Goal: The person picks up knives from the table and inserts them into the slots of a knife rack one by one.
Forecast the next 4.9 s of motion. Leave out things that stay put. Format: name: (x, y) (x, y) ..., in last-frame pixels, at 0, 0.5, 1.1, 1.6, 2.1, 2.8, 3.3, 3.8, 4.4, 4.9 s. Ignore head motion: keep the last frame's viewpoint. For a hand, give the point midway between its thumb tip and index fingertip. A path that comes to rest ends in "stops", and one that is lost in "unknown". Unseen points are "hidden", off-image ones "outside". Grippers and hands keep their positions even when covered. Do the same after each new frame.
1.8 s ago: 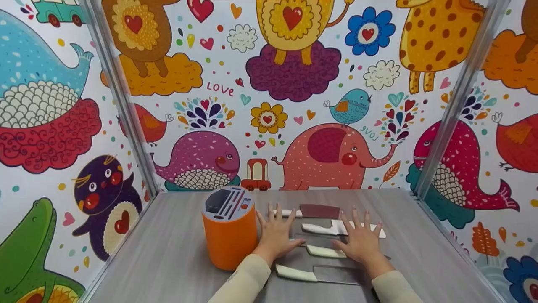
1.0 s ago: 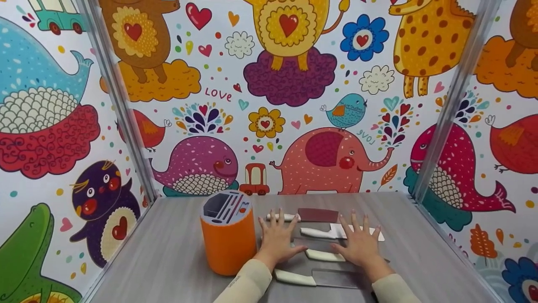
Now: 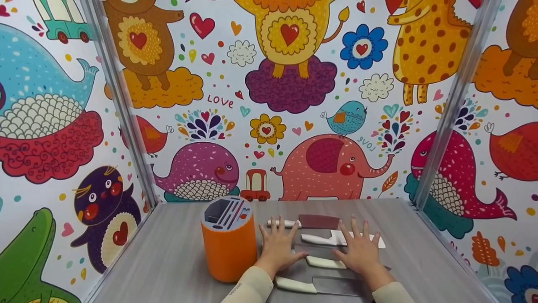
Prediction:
left hand: (303, 241) (303, 240) (306, 242) (313, 247) (254, 233) (217, 229) stops
right hand: (335, 240) (336, 240) (342, 241) (332, 234) (298, 247) (285, 269) (288, 283) (296, 287) (299, 293) (298, 293)

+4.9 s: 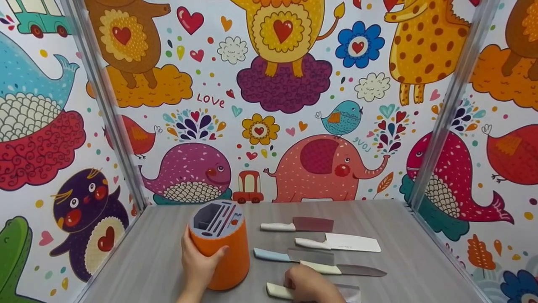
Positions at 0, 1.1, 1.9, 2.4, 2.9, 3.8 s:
cleaver with cream handle: (310, 292) (308, 254) (299, 251) (275, 262) (262, 268) (260, 265)
left hand: (207, 235) (207, 235) (206, 236) (239, 249) (257, 249) (265, 255)
right hand: (291, 301) (304, 249) (297, 244) (271, 259) (257, 267) (258, 262)

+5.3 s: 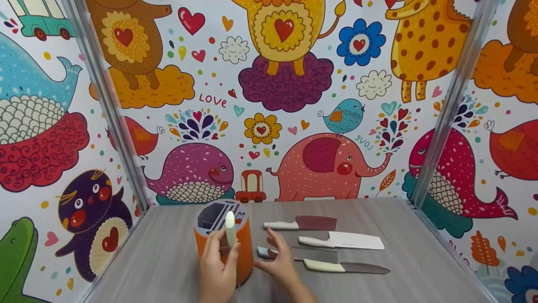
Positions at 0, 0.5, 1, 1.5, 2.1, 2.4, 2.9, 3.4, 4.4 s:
cleaver with cream handle: (233, 248) (221, 234) (213, 199) (214, 186) (213, 183) (210, 184) (209, 182) (211, 187) (220, 204)
left hand: (235, 236) (220, 222) (212, 191) (215, 178) (210, 172) (206, 171) (202, 169) (205, 176) (205, 200)
right hand: (260, 247) (250, 255) (243, 257) stops

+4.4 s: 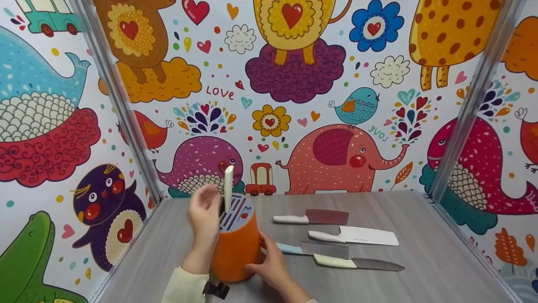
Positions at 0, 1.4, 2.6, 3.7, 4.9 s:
left hand: (212, 195) (218, 237) stops
right hand: (249, 251) (254, 250) (321, 254) (341, 264) (335, 263)

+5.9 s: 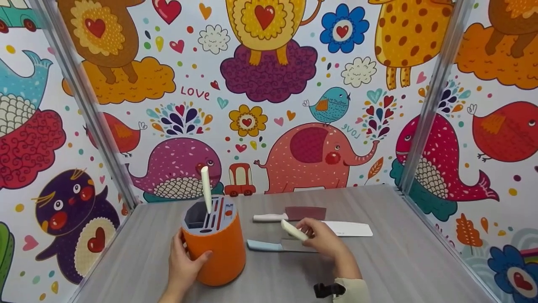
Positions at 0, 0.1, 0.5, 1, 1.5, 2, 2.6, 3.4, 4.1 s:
pointed chef's knife with cream handle: (313, 241) (311, 238) (309, 231) (293, 227) (273, 235) (242, 256) (232, 260) (230, 261) (205, 259)
left hand: (197, 238) (197, 238) (198, 236) (196, 234) (196, 237) (230, 242) (234, 243) (234, 244) (201, 237)
right hand: (298, 240) (299, 235) (301, 218) (288, 218) (268, 225) (236, 250) (230, 253) (251, 240) (236, 248)

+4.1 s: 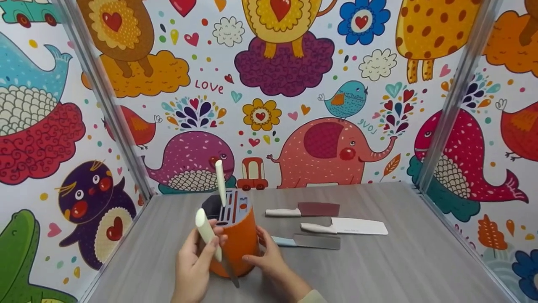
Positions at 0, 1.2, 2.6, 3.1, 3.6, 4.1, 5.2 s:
pointed chef's knife with cream handle: (219, 252) (209, 209) (213, 189) (214, 191) (223, 194) (227, 192) (225, 188)
left hand: (215, 230) (207, 198) (215, 180) (217, 183) (228, 185) (231, 190) (200, 222)

